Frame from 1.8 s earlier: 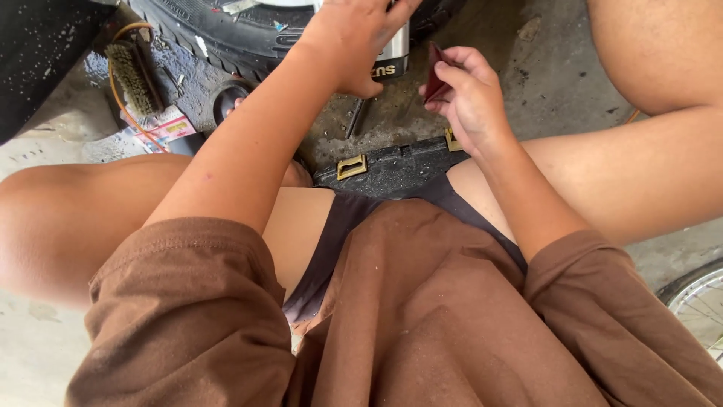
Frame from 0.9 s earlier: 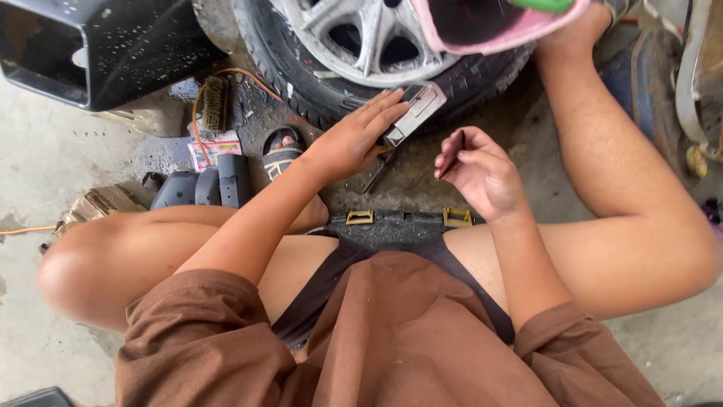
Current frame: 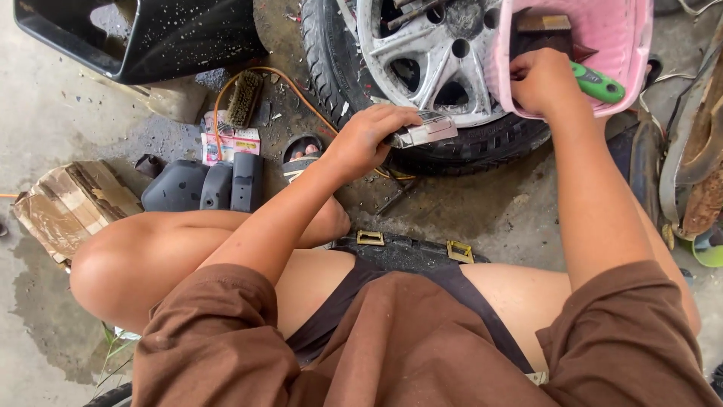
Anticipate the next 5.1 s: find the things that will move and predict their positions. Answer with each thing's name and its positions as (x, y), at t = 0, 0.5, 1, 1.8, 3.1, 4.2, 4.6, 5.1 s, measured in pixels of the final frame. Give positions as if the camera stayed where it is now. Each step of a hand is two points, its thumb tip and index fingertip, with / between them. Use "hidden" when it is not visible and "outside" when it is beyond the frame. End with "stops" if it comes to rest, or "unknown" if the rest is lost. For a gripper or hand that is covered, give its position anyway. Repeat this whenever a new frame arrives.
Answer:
chrome ribbed metal cover: (423, 130) (440, 140) (424, 154) (437, 155) (442, 149) (445, 155) (445, 147) (442, 155)
folded dark red sandpaper: (487, 173) (482, 154) (447, 157) (470, 158) (474, 150) (474, 162) (476, 145) (473, 155)
left hand: (378, 138)/(418, 124) (439, 168)/(444, 129) (414, 150)/(431, 133) (437, 135)/(434, 134) (437, 125)/(437, 125) (441, 133)/(439, 132) (441, 130)/(439, 129) (436, 129)/(437, 130)
right hand: (515, 83)/(505, 75) (495, 147)/(493, 131) (444, 147)/(443, 139) (473, 147)/(469, 146) (480, 144)/(476, 145) (479, 151)/(475, 152) (480, 143)/(475, 143) (478, 147)/(474, 146)

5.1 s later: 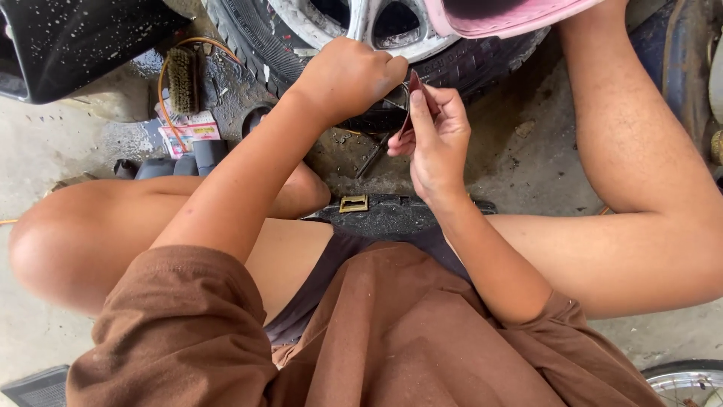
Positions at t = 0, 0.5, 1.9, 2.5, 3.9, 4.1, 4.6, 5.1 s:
chrome ribbed metal cover: (395, 102) (401, 90) (400, 98) (398, 98) (405, 110) (402, 115) (398, 139) (401, 140)
folded dark red sandpaper: (416, 102) (419, 85) (414, 109) (414, 86) (437, 144) (434, 152) (444, 154) (435, 129)
left hand: (382, 70)/(381, 71) (388, 72)/(384, 71) (388, 75)/(385, 75) (390, 76)/(389, 75) (392, 99)/(396, 99) (386, 107)/(398, 104) (395, 123)/(394, 120) (424, 121)/(409, 106)
right hand: (419, 91)/(417, 89) (421, 88)/(419, 93) (421, 97)/(420, 105) (422, 81)/(422, 97) (452, 126)/(445, 122) (451, 134)/(446, 129) (447, 138)/(443, 131) (446, 105)/(445, 105)

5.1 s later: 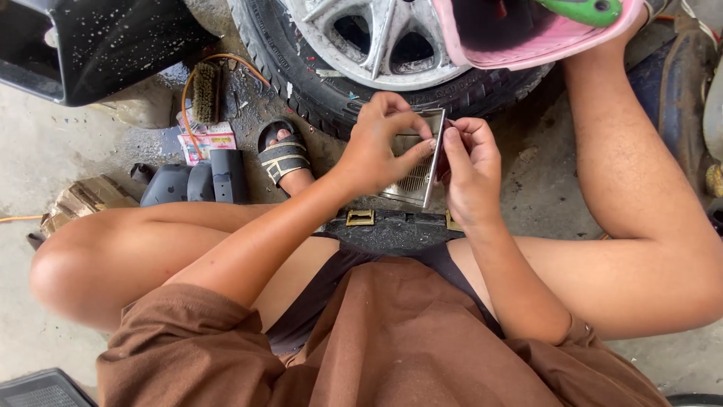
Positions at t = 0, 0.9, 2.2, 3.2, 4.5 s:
chrome ribbed metal cover: (412, 161) (434, 123) (451, 116) stops
folded dark red sandpaper: (444, 153) (452, 126) (482, 107) (478, 127) (463, 120)
left hand: (434, 144)/(421, 131) (428, 144)/(432, 105) (435, 139)/(429, 116) stops
right hand: (455, 131)/(454, 131) (475, 103)/(470, 111) (503, 85)/(503, 102) (481, 100)/(481, 118) (473, 103)/(480, 121)

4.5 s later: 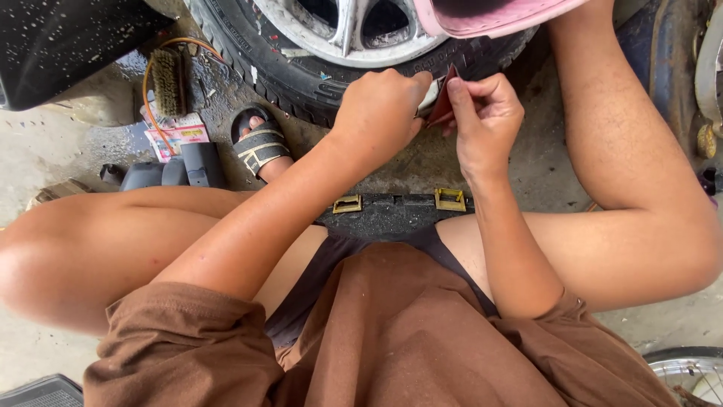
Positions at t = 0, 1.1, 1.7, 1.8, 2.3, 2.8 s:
folded dark red sandpaper: (444, 97) (470, 82) (447, 115) (447, 114) (446, 103) (444, 101)
right hand: (453, 78)/(462, 98) (487, 63)/(487, 74) (446, 86)/(447, 88) (445, 84)/(444, 81) (443, 76)/(439, 73) (441, 72)/(443, 67)

